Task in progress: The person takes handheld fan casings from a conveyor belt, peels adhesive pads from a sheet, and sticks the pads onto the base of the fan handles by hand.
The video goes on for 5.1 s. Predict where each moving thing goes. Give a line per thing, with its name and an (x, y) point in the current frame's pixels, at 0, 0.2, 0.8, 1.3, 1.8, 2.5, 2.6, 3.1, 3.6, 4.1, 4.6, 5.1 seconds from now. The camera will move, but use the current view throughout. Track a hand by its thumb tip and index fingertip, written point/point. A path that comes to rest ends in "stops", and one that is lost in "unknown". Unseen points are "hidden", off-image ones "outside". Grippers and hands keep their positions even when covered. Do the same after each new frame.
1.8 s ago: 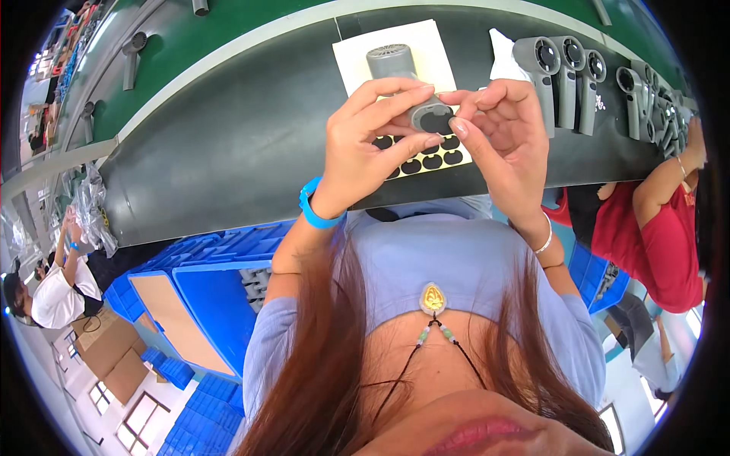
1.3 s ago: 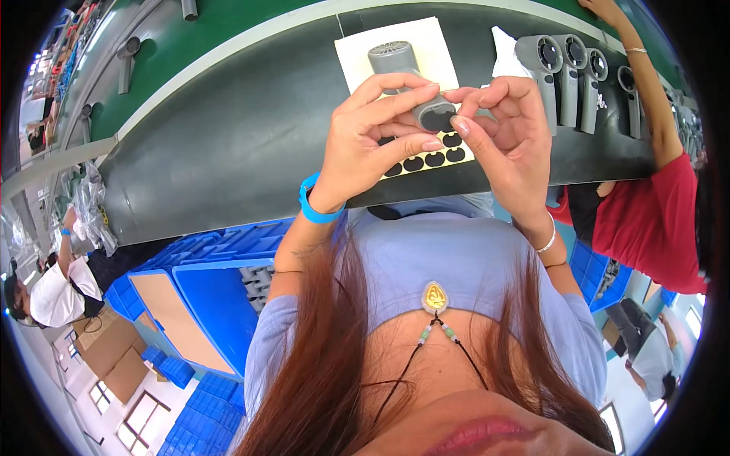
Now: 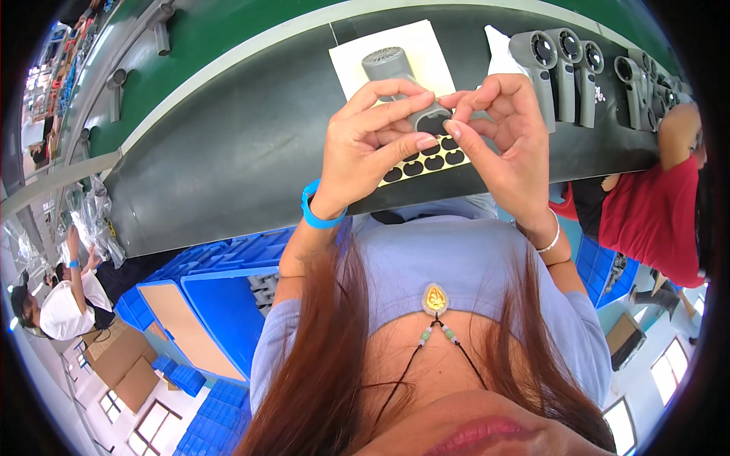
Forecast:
gray handheld fan casing: (405, 85) (405, 84) (405, 85) (398, 86) outside (167, 47) (152, 57) (103, 98) stops
gray handheld fan casing: outside outside outside outside outside outside (233, 13) (93, 140) (266, 73) (395, 86) stops
black oval adhesive pad: (433, 124) (434, 123) (435, 127) (431, 128) (389, 22) hidden hidden hidden hidden hidden hidden hidden
black oval adhesive pad: hidden hidden hidden hidden (374, 112) (374, 112) (374, 112) (374, 112) (400, 100) (433, 116) stops
left hand: (427, 137)/(429, 97) (426, 133)/(429, 97) (422, 127)/(432, 100) (419, 126)/(430, 102) (401, 31)/(389, 8) (268, 8)/(239, 11) (268, 16)/(244, 26) (240, 8)/(215, 3) (362, 61)/(329, 15) (416, 127)/(416, 88) (423, 135)/(425, 93) (420, 133)/(423, 94)
right hand: (453, 127)/(473, 96) (453, 128)/(472, 96) (455, 124)/(474, 95) (447, 124)/(472, 97) (423, 97)/(432, 82) (412, 98)/(408, 86) (396, 108)/(393, 96) (391, 106)/(389, 95) (414, 92)/(416, 90) (457, 112)/(472, 71) (455, 116)/(469, 79) (451, 115)/(467, 81)

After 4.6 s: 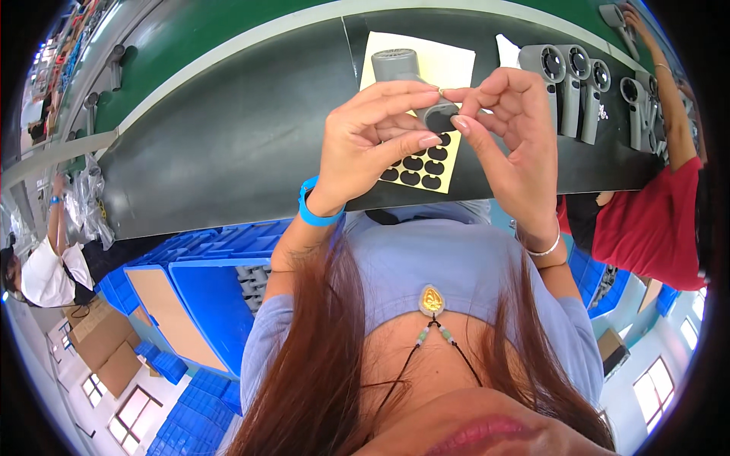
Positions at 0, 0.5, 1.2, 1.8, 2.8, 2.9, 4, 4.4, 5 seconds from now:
gray handheld fan casing: (411, 82) (412, 81) (419, 80) (418, 88) hidden hidden outside stops
gray handheld fan casing: (619, 25) (619, 25) (619, 25) (619, 25) (619, 25) (619, 25) (619, 25) outside (540, 30)
left hand: (427, 136)/(433, 95) (425, 134)/(431, 95) (428, 133)/(434, 99) (432, 140)/(439, 109) outside outside (424, 101)/(431, 78) (426, 101)/(431, 77) (402, 72)/(391, 24)
right hand: (462, 119)/(479, 85) (458, 118)/(477, 86) (466, 127)/(480, 88) (472, 130)/(484, 88) (468, 92)/(464, 79) (468, 97)/(465, 85) (574, 11)/outside (561, 12)/outside (484, 44)/outside

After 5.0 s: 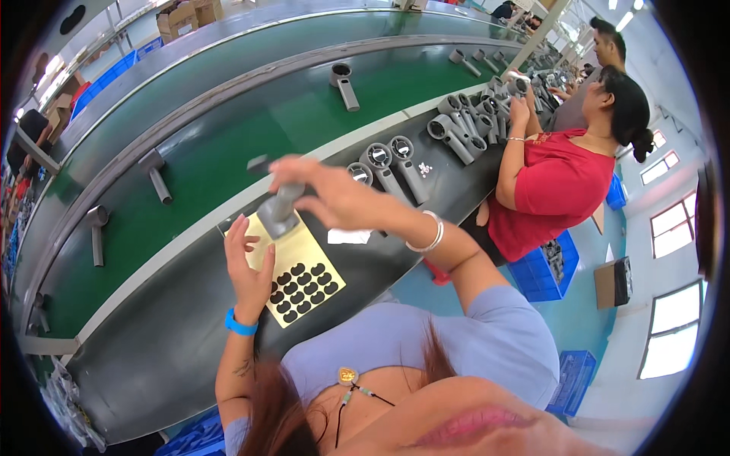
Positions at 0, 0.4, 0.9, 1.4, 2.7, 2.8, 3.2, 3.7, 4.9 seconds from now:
gray handheld fan casing: (282, 207) (279, 235) (283, 223) (270, 236) (270, 234) (270, 234) (271, 234) (270, 236) (224, 167)
black oval adhesive pad: (317, 270) (317, 270) (301, 212) (326, 242) (318, 253) (318, 253) (317, 253) (320, 252) hidden
left hand: (271, 247)/(249, 219) (289, 255)/(264, 217) (282, 255)/(280, 232) (292, 262)/(282, 236) (303, 260)/(295, 236) unknown
right hand: (299, 205)/(274, 174) (291, 246)/(271, 212) (318, 211)/(316, 200) (321, 236)/(319, 208) (316, 241)/(315, 211) (315, 241)/(315, 211) (315, 242)/(314, 212) (319, 242)/(315, 215) (333, 179)/(325, 93)

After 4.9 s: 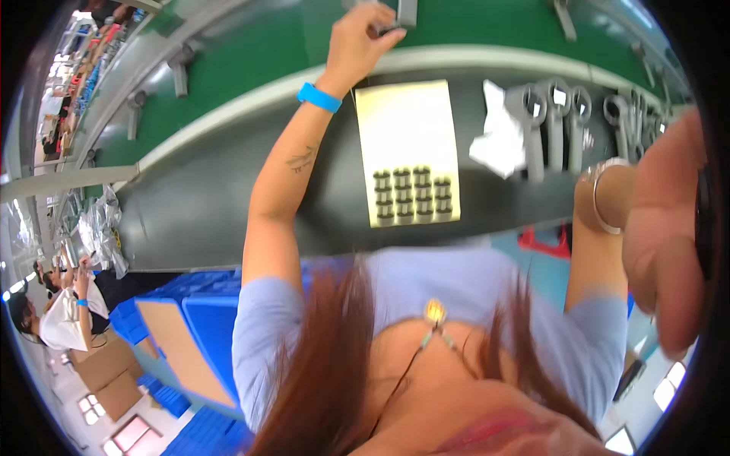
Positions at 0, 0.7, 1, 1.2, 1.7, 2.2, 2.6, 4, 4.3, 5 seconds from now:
gray handheld fan casing: (374, 21) outside stops
gray handheld fan casing: (407, 11) outside outside (374, 22) (390, 106) (401, 120) (406, 123) (418, 119) (419, 117) (425, 118)
black oval adhesive pad: (421, 174) (421, 174) (421, 174) (421, 174) (424, 171) (462, 139) (455, 144) (443, 141) (445, 139) (456, 144)
left hand: (399, 35)/(387, 20) (399, 17)/outside (364, 3)/outside (365, 13)/outside (394, 126)/(379, 91) (406, 146)/(402, 121) (419, 152)/(418, 126) (433, 166)/(435, 131) (434, 164)/(436, 131) (443, 166)/(444, 134)

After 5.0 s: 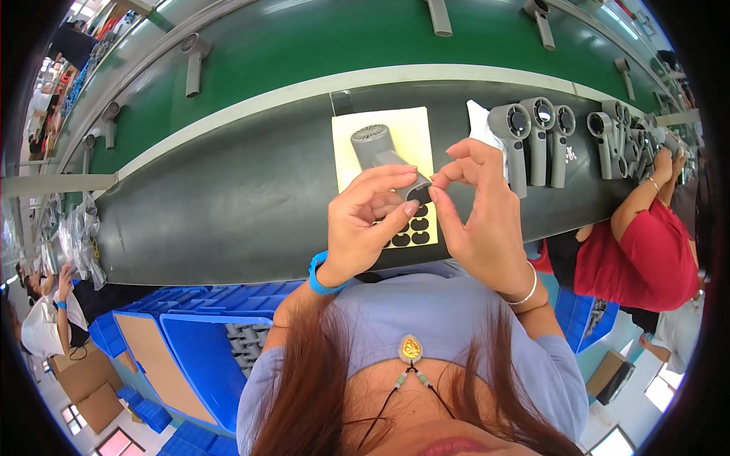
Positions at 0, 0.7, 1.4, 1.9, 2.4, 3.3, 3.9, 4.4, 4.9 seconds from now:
gray handheld fan casing: (388, 160) (347, 102) (175, 83) stops
gray handheld fan casing: (439, 16) (439, 16) (439, 16) outside (393, 148) (409, 147) (414, 141) stops
black oval adhesive pad: (419, 195) (349, 135) hidden hidden hidden hidden hidden hidden hidden
black oval adhesive pad: (417, 213) (417, 213) (417, 213) (428, 209) (447, 174) (436, 180) (439, 175) stops
left hand: (409, 207)/(411, 173) (363, 137)/(348, 120) (335, 28)/(359, 2) (386, 17)/outside (398, 176)/(403, 144) (426, 199)/(428, 156) (429, 190)/(435, 155) stops
right hand: (441, 194)/(453, 152) (431, 177)/(444, 145) (423, 213)/(428, 205) (437, 205)/(440, 199) (459, 177)/(470, 157) (448, 180)/(460, 137) (452, 177)/(466, 139) stops

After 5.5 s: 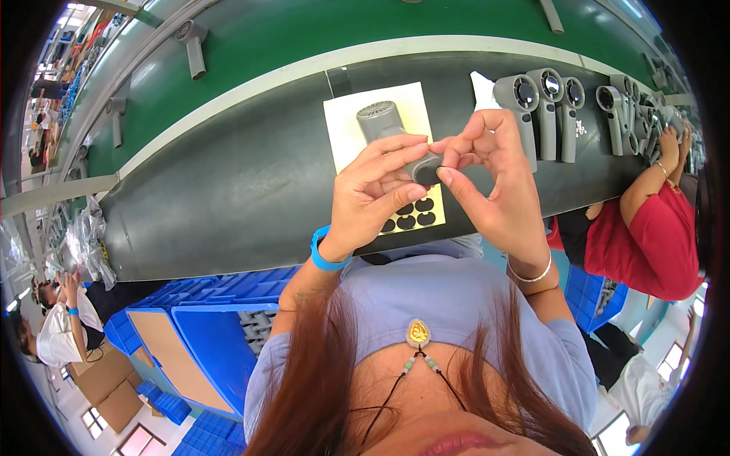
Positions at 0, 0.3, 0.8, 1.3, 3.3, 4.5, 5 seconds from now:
gray handheld fan casing: (395, 137) (396, 136) (399, 135) (408, 132) hidden (232, 28) (232, 28)
gray handheld fan casing: outside outside outside outside (314, 36) (400, 113) (402, 113)
left hand: (419, 189)/(422, 147) (421, 185)/(424, 144) (421, 184)/(426, 148) (426, 179)/(432, 149) (309, 28)/(281, 5) (404, 151)/(413, 119) (421, 160)/(421, 119)
right hand: (447, 171)/(464, 133) (445, 171)/(464, 135) (446, 171)/(465, 136) (459, 170)/(477, 121) (416, 144)/(418, 128) (445, 142)/(459, 117) (448, 140)/(467, 116)

